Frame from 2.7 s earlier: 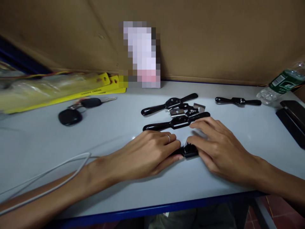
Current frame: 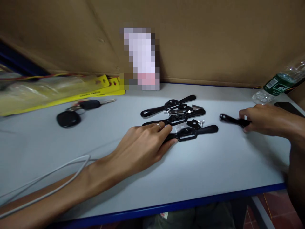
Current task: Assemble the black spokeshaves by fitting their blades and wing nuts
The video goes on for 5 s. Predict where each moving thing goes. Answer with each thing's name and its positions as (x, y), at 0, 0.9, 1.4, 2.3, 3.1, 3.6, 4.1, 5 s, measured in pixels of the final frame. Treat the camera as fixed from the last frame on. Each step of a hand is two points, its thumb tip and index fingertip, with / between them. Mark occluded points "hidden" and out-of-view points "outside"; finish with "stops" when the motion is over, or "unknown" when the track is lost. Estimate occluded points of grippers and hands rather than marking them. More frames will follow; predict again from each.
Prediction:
black spokeshave: (186, 134) (182, 127) stops
black spokeshave: (244, 123) (185, 149) stops
left hand: (173, 137)/(164, 137) (185, 155)/(182, 145) (184, 155)/(171, 154) (184, 156)/(170, 154) (184, 155)/(169, 155) (185, 156)/(168, 155) (184, 155)/(169, 155) (185, 155)/(171, 154)
right hand: (247, 126)/(245, 124) (189, 148)/(191, 148) (193, 150)/(188, 153) (198, 150)/(194, 160) (199, 151)/(191, 159) (184, 156)/(194, 154) (196, 151)/(192, 156) (185, 158)/(188, 159)

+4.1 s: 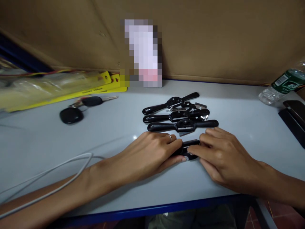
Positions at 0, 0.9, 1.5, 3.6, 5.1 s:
black spokeshave: (190, 149) (190, 150) (189, 149) hidden (194, 166)
black cap plate: hidden hidden hidden (212, 136) (199, 132)
right hand: (199, 151)/(195, 156) (188, 157)/(191, 159) (187, 156)/(190, 159) (215, 120)/(208, 123) (200, 130)/(199, 131)

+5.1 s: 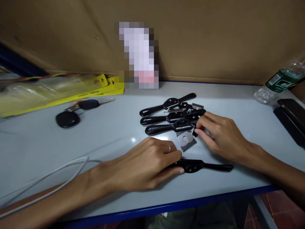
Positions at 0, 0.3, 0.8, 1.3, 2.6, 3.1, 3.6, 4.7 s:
black spokeshave: (192, 166) (192, 166) (192, 166) (189, 148) (192, 147) (194, 151) (193, 152) (196, 173)
steel spokeshave blade: (186, 141) (185, 142) (196, 139) (203, 125) (203, 127) (194, 141) (194, 136) (205, 117)
left hand: (183, 165)/(169, 168) (183, 166)/(171, 167) (182, 166)/(170, 167) (183, 151)/(168, 153) (177, 151)/(172, 153) (177, 150)/(174, 154) (178, 151)/(172, 154) (184, 201)/(203, 191)
right hand: (197, 130)/(197, 131) (189, 148)/(184, 137) (197, 143)/(199, 135) (203, 124)/(208, 126) (204, 118)/(210, 129) (193, 136)/(200, 145) (195, 127)/(201, 137) (209, 106)/(213, 119)

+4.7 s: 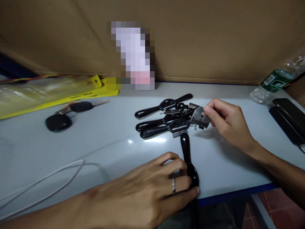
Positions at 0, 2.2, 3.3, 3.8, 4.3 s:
black spokeshave: (192, 175) (186, 146) (187, 147) stops
steel spokeshave blade: (200, 118) hidden (186, 143) (186, 145) (186, 146)
left hand: (181, 203)/(200, 193) (177, 153)/(166, 147) (176, 151)/(166, 149) (176, 152)/(167, 150) (176, 153)/(167, 150)

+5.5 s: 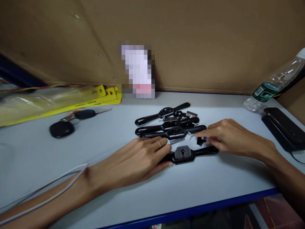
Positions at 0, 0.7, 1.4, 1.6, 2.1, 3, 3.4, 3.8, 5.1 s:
black cap plate: (201, 141) (218, 137) (197, 138) (185, 149) (182, 154) stops
silver thumb screw: (191, 135) (191, 135) (191, 135) (191, 135) (191, 135) (200, 136) (204, 136) (188, 142) (178, 147)
right hand: (212, 138)/(204, 144) (220, 138)/(220, 140) (202, 135)/(203, 139) (192, 146)/(192, 150) (201, 125)/(198, 131) (208, 138)/(206, 143) (208, 138)/(207, 143) (188, 143)/(190, 147) (179, 148)/(180, 152)

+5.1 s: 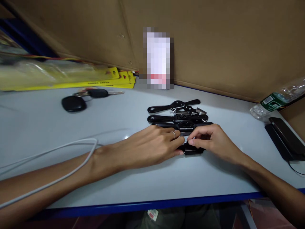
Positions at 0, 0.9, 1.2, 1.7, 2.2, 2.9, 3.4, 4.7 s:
right hand: (189, 141)/(189, 146) (195, 136)/(196, 145) (194, 135)/(199, 147) (191, 138)/(192, 144) (194, 134)/(202, 145) (195, 139)/(198, 149) (190, 140)/(200, 141) (196, 139)/(198, 146)

